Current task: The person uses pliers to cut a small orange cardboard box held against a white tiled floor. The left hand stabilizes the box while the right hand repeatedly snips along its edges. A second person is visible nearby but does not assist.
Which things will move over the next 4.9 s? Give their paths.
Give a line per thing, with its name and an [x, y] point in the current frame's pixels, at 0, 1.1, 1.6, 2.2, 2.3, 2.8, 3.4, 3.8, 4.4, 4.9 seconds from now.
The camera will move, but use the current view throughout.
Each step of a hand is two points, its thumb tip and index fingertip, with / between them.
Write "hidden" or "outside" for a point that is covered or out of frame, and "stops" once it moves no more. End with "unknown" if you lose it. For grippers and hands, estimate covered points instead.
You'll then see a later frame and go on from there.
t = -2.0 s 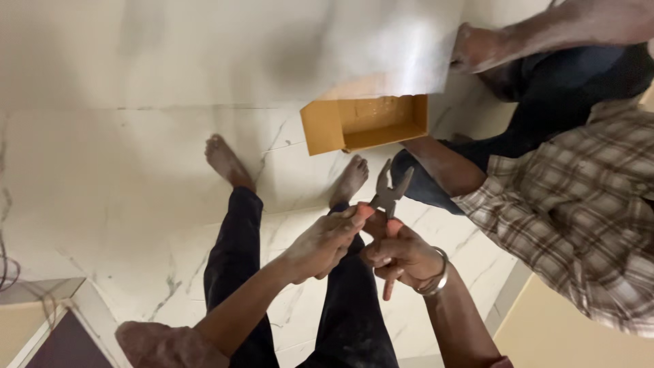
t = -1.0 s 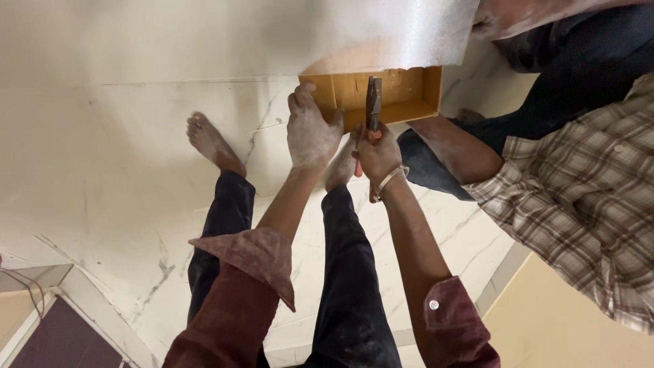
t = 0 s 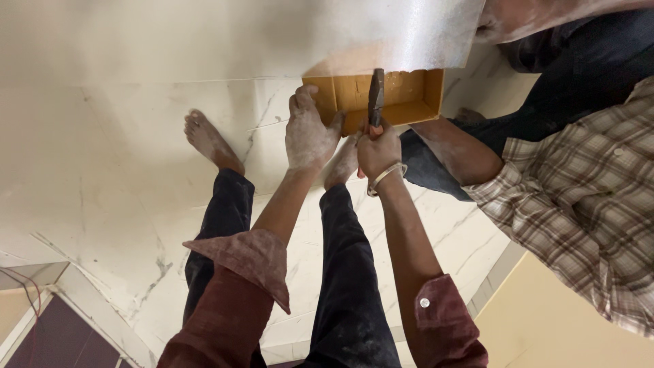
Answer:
orange-handled pliers: [374, 125] [364, 106] [367, 105] [370, 104] [370, 101] [365, 100] [369, 87] [377, 93] [371, 97] [374, 108]
small orange cardboard box: [378, 99] [369, 75] [375, 75] [378, 73] [379, 69] [379, 33] [384, 36] [395, 53] [389, 62] [392, 72]
left hand: [349, 104]/[314, 73] [335, 83]/[299, 48] [341, 84]/[303, 50] [345, 77]/[308, 45] [345, 74]/[307, 41] [340, 40]/[298, 1] [340, 50]/[300, 11] [354, 61]/[313, 24] [348, 68]/[308, 31] [352, 79]/[312, 43]
right hand: [358, 118]/[355, 113] [339, 82]/[344, 95] [327, 92]/[342, 107] [327, 89]/[351, 96] [327, 83]/[349, 93] [343, 112]/[337, 99] [344, 103]/[338, 87] [358, 99]/[350, 91] [350, 102]/[343, 99] [355, 98]/[350, 97]

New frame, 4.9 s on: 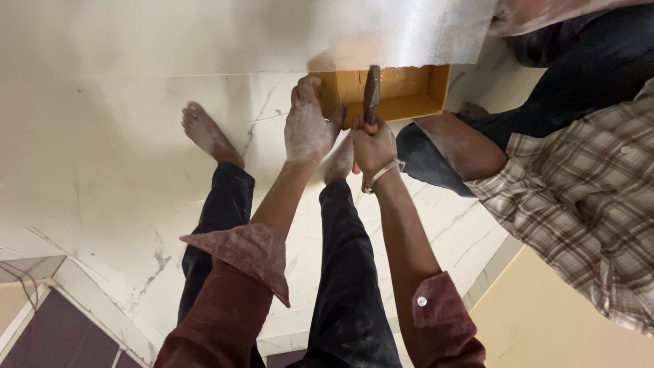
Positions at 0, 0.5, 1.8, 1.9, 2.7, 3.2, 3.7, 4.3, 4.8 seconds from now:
orange-handled pliers: [369, 123] [361, 126] [328, 125] [324, 124] [342, 105] [362, 117] [367, 131] [369, 130] [356, 131]
small orange cardboard box: [384, 94] [379, 98] [353, 67] [349, 64] [356, 66] [369, 85] [377, 101] [380, 101] [374, 92]
left hand: [351, 98]/[318, 68] [347, 100]/[312, 73] [313, 75]/[279, 43] [310, 71]/[273, 39] [315, 75]/[278, 42] [332, 89]/[298, 55] [339, 105]/[307, 76] [342, 105]/[309, 74] [335, 97]/[300, 68]
right hand: [354, 115]/[349, 113] [344, 114]/[340, 116] [319, 149]/[301, 127] [313, 148]/[301, 125] [328, 118]/[320, 100] [350, 119]/[345, 119] [331, 134]/[347, 142] [336, 129]/[352, 128] [313, 138]/[330, 133]

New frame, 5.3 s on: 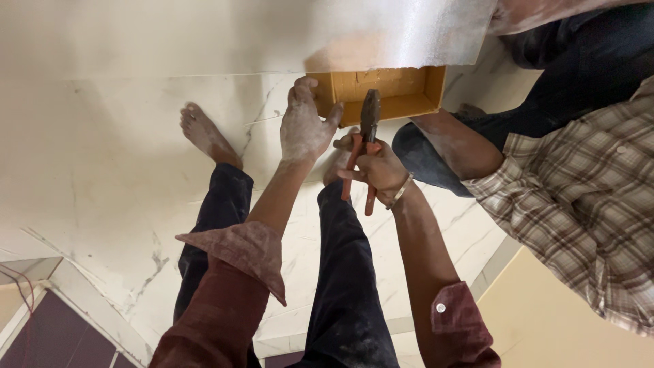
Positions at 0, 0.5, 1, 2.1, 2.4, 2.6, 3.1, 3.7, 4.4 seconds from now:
orange-handled pliers: [365, 144] [414, 124] [413, 120] [410, 125] [416, 127] [411, 126] [422, 126] [421, 115] [394, 110]
small orange cardboard box: [380, 95] [373, 92] [374, 92] [363, 95] [366, 97] [366, 99] [371, 98] [363, 85] [354, 74]
left hand: [344, 101]/[314, 73] [339, 98]/[308, 73] [340, 96]/[311, 70] [330, 99]/[298, 75] [332, 103]/[301, 79] [334, 103]/[303, 79] [339, 103]/[308, 77] [331, 90]/[298, 64] [317, 82]/[283, 55]
right hand: [354, 160]/[343, 134] [402, 129]/[396, 116] [404, 127]/[395, 119] [391, 121]/[391, 128] [400, 130]/[397, 130] [395, 133]/[391, 127] [406, 129]/[402, 129] [404, 116]/[399, 111] [383, 124]/[378, 122]

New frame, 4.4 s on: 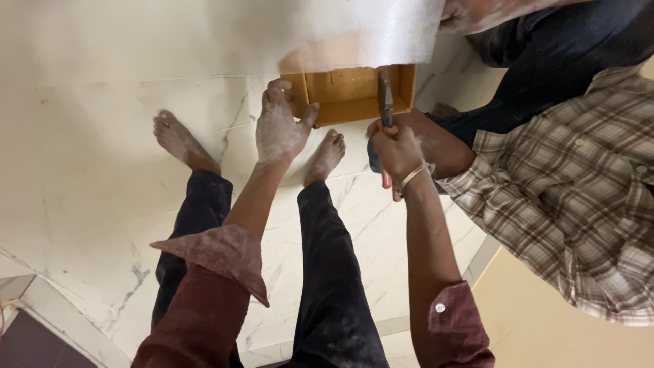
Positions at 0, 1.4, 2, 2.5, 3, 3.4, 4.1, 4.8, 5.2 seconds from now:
orange-handled pliers: [387, 126] [401, 133] [392, 131] [391, 132] [400, 137] [391, 135] [390, 127] [394, 130] [401, 134]
small orange cardboard box: [352, 95] [366, 106] [368, 107] [370, 108] [370, 110] [369, 108] stops
left hand: [318, 103]/[287, 80] [336, 111]/[306, 89] [337, 111]/[307, 90] [337, 112]/[309, 89] [339, 116]/[313, 94] [339, 113]/[309, 90] stops
right hand: [379, 138]/[374, 136] [393, 140]/[384, 138] [383, 138]/[375, 133] [377, 132]/[373, 135] [387, 144]/[384, 151] [378, 138]/[369, 135] [379, 132]/[371, 132] [378, 128]/[375, 132] [383, 141]/[384, 145]

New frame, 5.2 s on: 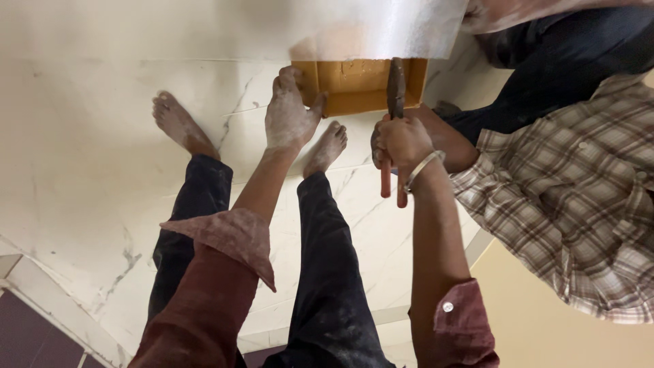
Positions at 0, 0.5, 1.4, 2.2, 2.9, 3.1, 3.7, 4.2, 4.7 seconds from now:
orange-handled pliers: [395, 122] [384, 125] [370, 129] [379, 139] [376, 152] [378, 146] [387, 142] [390, 145] [392, 146]
small orange cardboard box: [363, 88] [369, 89] [387, 102] [392, 110] [393, 114] [395, 114] [402, 115] stops
left hand: [328, 91]/[299, 65] [337, 91]/[306, 64] [356, 107]/[327, 80] [362, 114]/[332, 88] [361, 117]/[334, 91] [363, 116]/[338, 91] [371, 115]/[344, 91] stops
right hand: [376, 128]/[377, 132] [372, 133]/[365, 130] [357, 133]/[354, 135] [366, 143]/[362, 145] [362, 156]/[357, 153] [365, 149]/[357, 139] [376, 149]/[371, 150] [377, 147]/[371, 147] [377, 151]/[375, 151]

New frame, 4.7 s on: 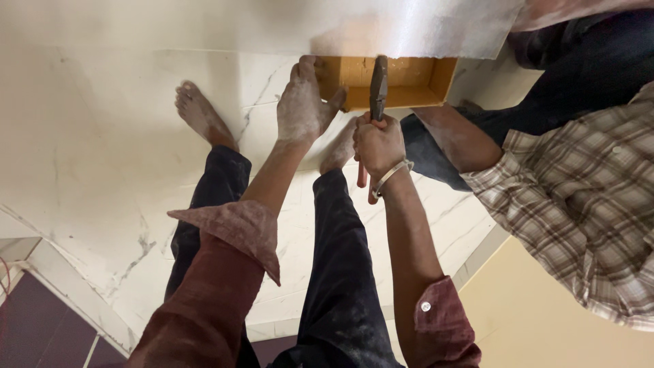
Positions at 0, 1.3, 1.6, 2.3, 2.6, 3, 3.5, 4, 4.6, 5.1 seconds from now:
orange-handled pliers: [376, 120] [360, 114] [362, 115] [353, 112] [355, 113] [363, 110] [367, 124] [369, 115] stops
right hand: [359, 125]/[357, 125] [343, 119]/[338, 111] [344, 119]/[344, 120] [335, 91]/[329, 103] [337, 93]/[331, 103] [341, 102]/[338, 96] [353, 135]/[347, 126] [356, 123]/[350, 116] [346, 109]/[351, 113] [336, 105]/[348, 109]

